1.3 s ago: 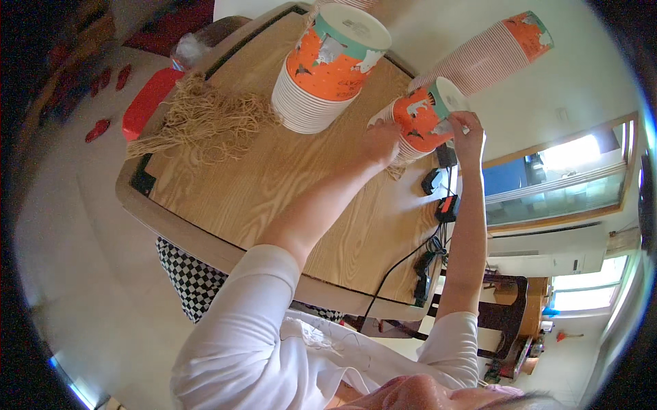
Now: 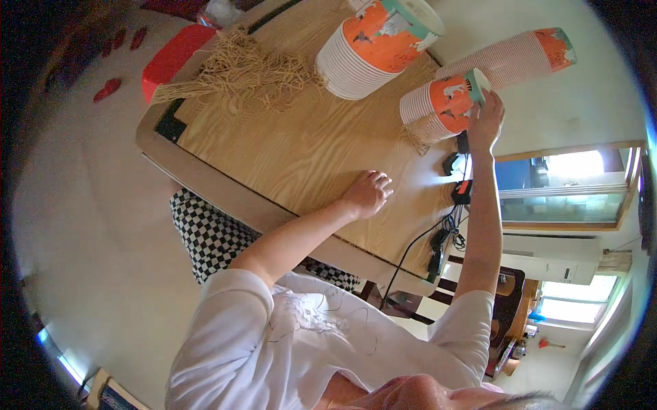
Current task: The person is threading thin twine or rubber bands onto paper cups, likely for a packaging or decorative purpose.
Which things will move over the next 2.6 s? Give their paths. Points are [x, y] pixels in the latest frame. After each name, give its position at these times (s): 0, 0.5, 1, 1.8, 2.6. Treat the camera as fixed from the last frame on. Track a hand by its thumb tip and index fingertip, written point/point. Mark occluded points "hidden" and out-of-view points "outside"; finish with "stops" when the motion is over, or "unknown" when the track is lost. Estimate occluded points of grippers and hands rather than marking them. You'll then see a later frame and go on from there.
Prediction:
large orange and green paper cup: [392, 33] [392, 33] [395, 33] [398, 32] [404, 104]
left hand: [385, 201]/[389, 190] [369, 205]/[373, 197] [376, 205]/[377, 199] [370, 95]/[378, 75] [330, 129]/[336, 102]
right hand: [478, 102]/[484, 92] [409, 136]/[407, 121] [417, 38]/[421, 29] [432, 25]/[436, 24] [453, 152]/[431, 129]

